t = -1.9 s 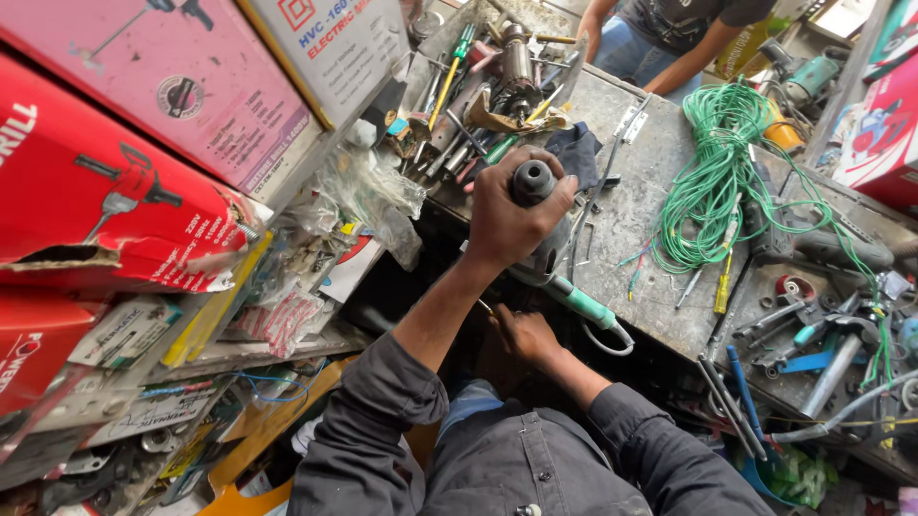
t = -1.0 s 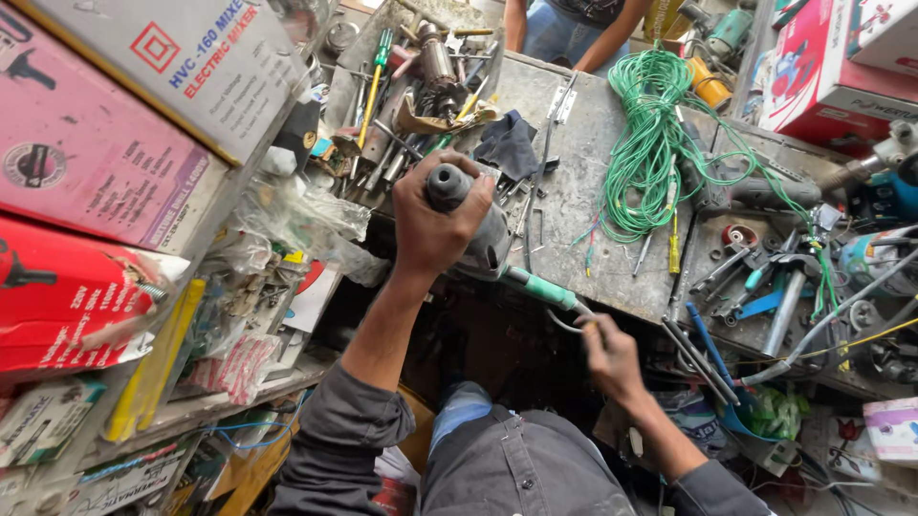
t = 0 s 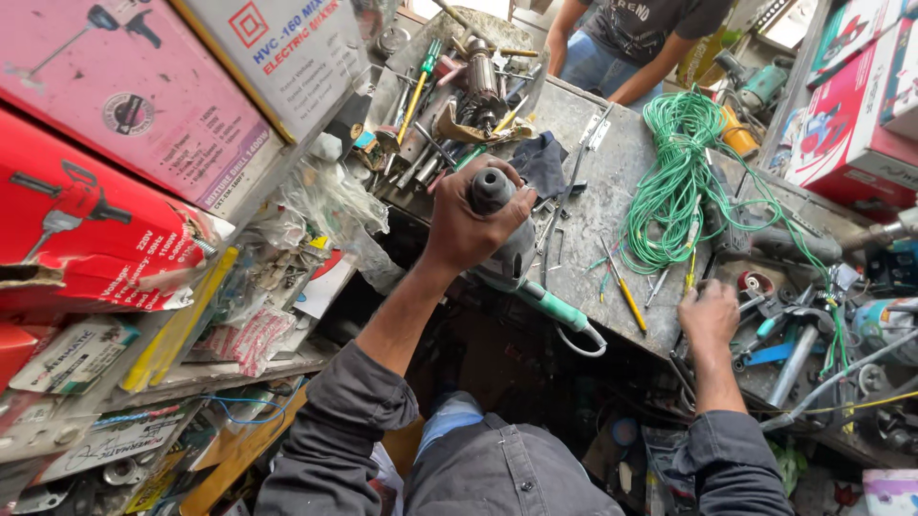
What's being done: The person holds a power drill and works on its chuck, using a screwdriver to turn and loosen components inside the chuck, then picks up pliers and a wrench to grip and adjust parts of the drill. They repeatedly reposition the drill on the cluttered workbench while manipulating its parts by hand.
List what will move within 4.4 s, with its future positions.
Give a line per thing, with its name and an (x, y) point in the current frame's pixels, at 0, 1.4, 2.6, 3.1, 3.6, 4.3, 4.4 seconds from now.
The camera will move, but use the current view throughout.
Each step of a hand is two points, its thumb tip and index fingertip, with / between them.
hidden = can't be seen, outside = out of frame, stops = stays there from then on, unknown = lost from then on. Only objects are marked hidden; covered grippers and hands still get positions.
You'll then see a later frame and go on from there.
translucent yellow tester screwdriver: (691, 269) (549, 172) (552, 198) (546, 178) (630, 186) (613, 193) (603, 209)
black rubber chuck cap: (491, 185) (494, 188) (502, 177) (504, 167) (611, 180) (580, 237) (580, 237)
left hand: (533, 196)/(515, 189) (536, 185)/(516, 176) (521, 191)/(515, 163) (515, 179)/(521, 171) (523, 184)/(512, 182) (527, 188)/(512, 185) (528, 191)/(516, 187)
right hand: (685, 275)/(700, 269) (540, 178)/(535, 169) (573, 196)/(542, 197) (517, 203)/(506, 154) (596, 189)/(605, 177) (607, 204)/(606, 185) (591, 222)/(579, 185)

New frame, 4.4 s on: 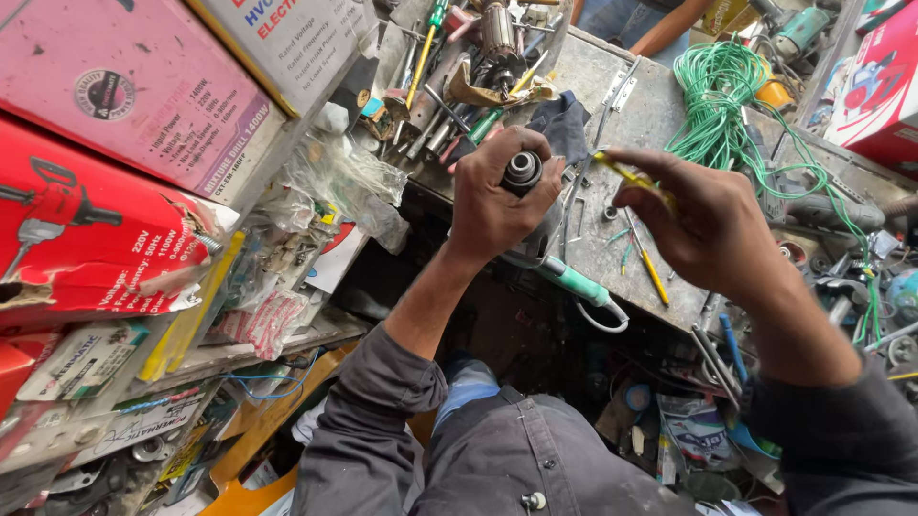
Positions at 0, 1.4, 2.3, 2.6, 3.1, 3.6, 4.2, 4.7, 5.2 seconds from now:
translucent yellow tester screwdriver: (638, 182) (593, 176) (595, 188) (605, 172) (618, 171) (555, 161) (540, 181) (545, 179) (550, 175)
right hand: (628, 200)/(617, 159) (616, 198)/(585, 176) (605, 206)/(571, 172) (597, 190)/(569, 166) (597, 177)/(567, 153) (560, 194)/(601, 173) (533, 193)/(590, 192) (551, 193)/(592, 193) (563, 198)/(603, 207)

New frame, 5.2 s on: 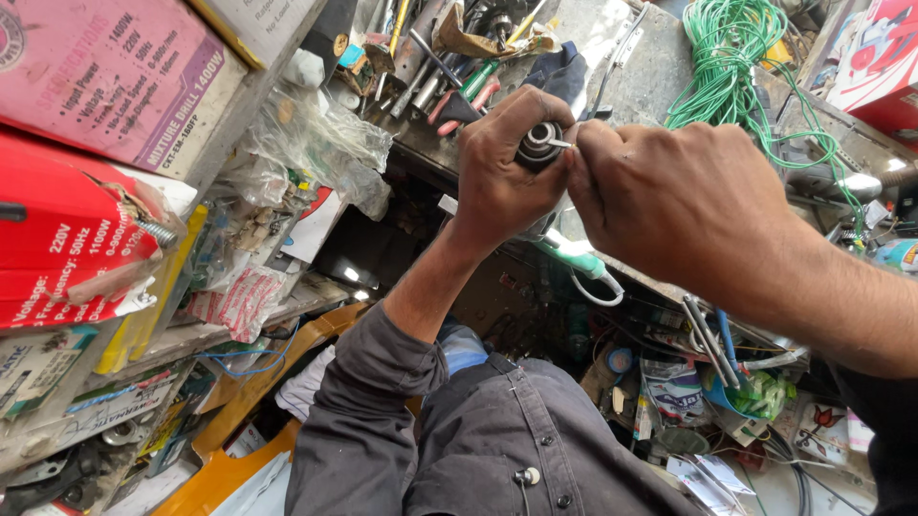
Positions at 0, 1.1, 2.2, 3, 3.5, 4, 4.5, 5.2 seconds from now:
translucent yellow tester screwdriver: (565, 145) (563, 141) (580, 145) (573, 134) (569, 137) (571, 140) (736, 177) (699, 212)
right hand: (581, 173)/(623, 182) (567, 164)/(644, 189) (581, 154)/(628, 167) (575, 151)/(623, 152) (588, 148)/(633, 132) (581, 149)/(616, 128) (703, 170)/(716, 178) (682, 205)/(691, 189)

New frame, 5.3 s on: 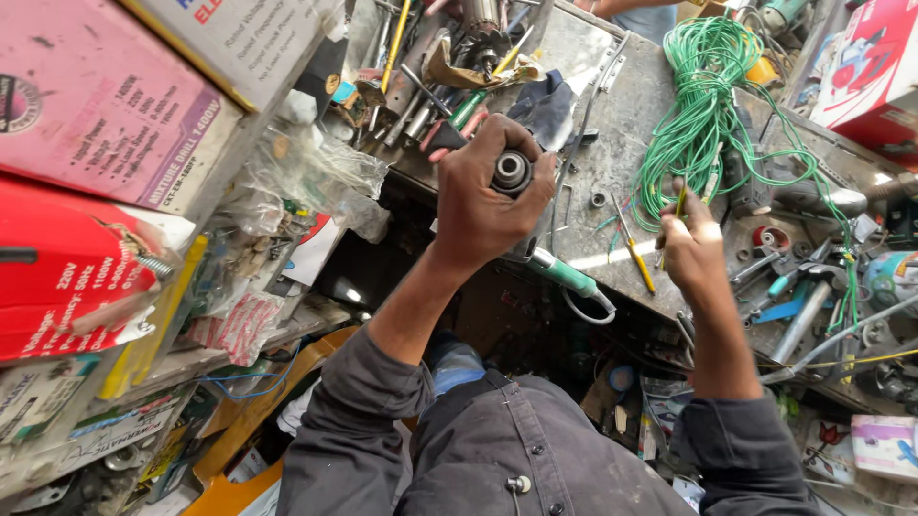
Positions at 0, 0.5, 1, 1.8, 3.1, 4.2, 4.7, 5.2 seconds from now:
translucent yellow tester screwdriver: (677, 212) (582, 223) (581, 205) (555, 186) (585, 207) (559, 201) (557, 199) (624, 203)
right hand: (666, 211)/(672, 175) (567, 224)/(553, 189) (577, 224)/(563, 186) (570, 223)/(555, 182) (592, 228)/(570, 198) (587, 238)/(572, 211) (578, 235)/(561, 208) (609, 214)/(605, 169)

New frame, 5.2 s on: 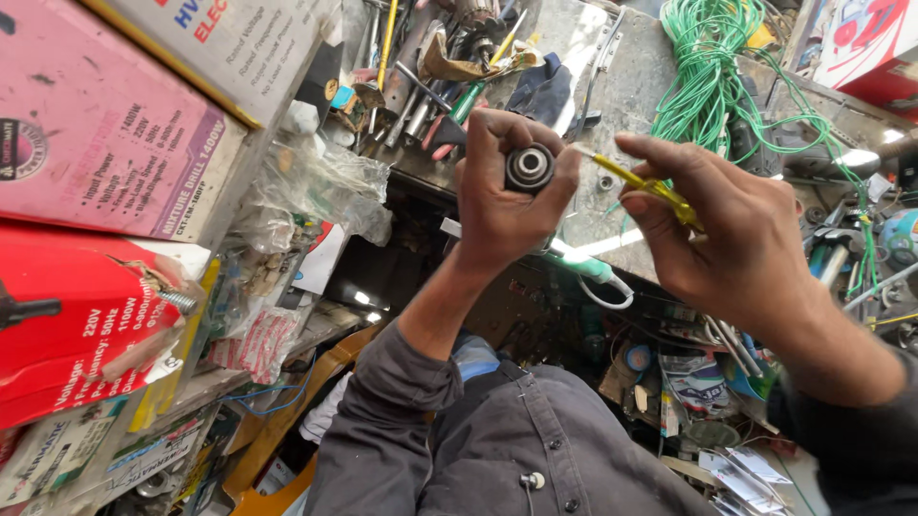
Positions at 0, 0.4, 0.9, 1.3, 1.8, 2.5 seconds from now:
gray and green power drill: (536, 219) (516, 214) (513, 210) (503, 209) (498, 212) (484, 213)
translucent yellow tester screwdriver: (645, 186) (728, 201) (700, 235) (709, 252) (819, 288) (753, 259)
left hand: (576, 154)/(527, 142) (553, 177)/(521, 146) (548, 161)/(524, 152) (550, 168)/(526, 171) (530, 142)/(511, 157) (497, 149)/(485, 162)
right hand: (630, 199)/(623, 154) (724, 220)/(721, 206) (690, 237)/(684, 227) (695, 241)/(695, 232) (801, 269)/(802, 266) (740, 244)/(746, 239)

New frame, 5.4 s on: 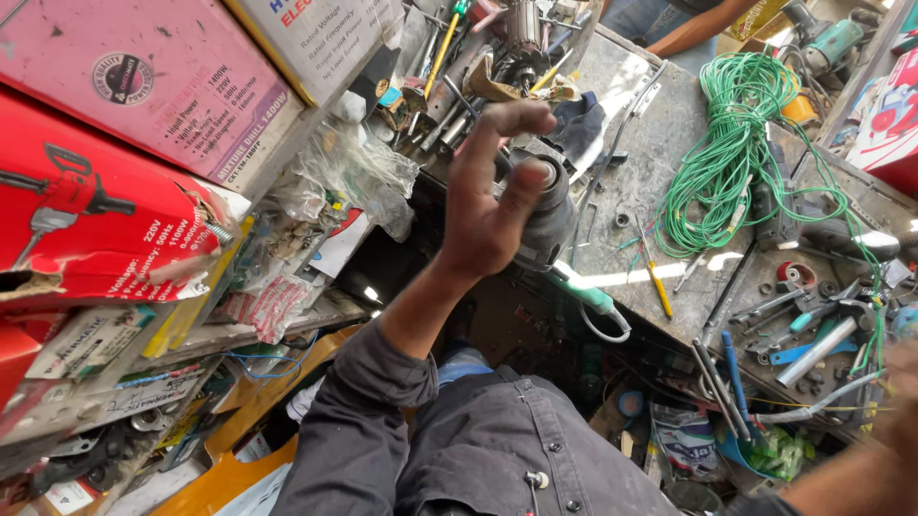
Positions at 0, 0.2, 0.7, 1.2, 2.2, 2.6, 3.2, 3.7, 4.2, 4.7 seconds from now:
translucent yellow tester screwdriver: hidden (687, 224) (598, 167) (580, 182) (581, 183) (580, 182) (584, 183) stops
thin metal pick tool: hidden hidden (530, 93) (551, 106) (544, 170) stops
left hand: (547, 172)/(544, 117) (554, 146)/(589, 108) (509, 34)/(554, 44) (547, 66)/(584, 60) (567, 46)/(583, 91) (568, 46)/(582, 91) (573, 44)/(586, 90) (584, 55)/(595, 92) (599, 59)/(603, 97) (589, 64)/(591, 94)
right hand: (877, 312)/(859, 318) (663, 230)/(656, 237) (602, 177)/(597, 170) (619, 210)/(601, 178) (549, 219)/(634, 193) (551, 216)/(636, 193) (548, 212)/(633, 197) (548, 212)/(632, 202) stops

